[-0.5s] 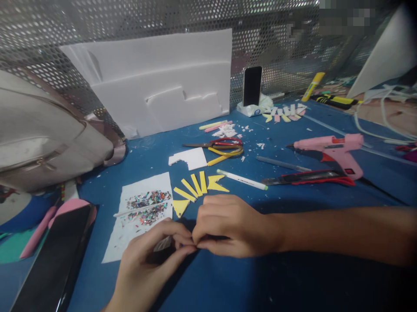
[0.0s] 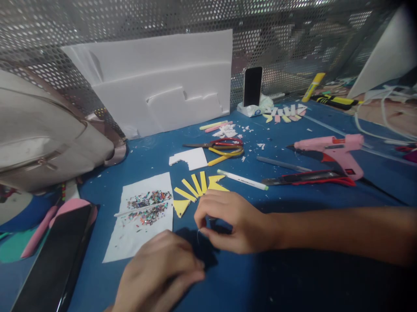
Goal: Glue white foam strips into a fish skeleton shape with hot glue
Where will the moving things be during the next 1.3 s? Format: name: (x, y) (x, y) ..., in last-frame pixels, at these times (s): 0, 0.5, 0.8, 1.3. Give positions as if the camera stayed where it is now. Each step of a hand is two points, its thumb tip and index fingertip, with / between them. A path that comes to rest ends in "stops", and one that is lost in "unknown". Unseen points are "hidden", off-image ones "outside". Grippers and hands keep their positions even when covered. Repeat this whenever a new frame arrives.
left hand: (200, 273)/(204, 277) (197, 307)/(215, 311) (195, 266)/(202, 268) (193, 292)/(214, 287)
right hand: (205, 231)/(205, 233) (207, 219)/(206, 219) (203, 239)/(194, 233) (210, 276)/(207, 275)

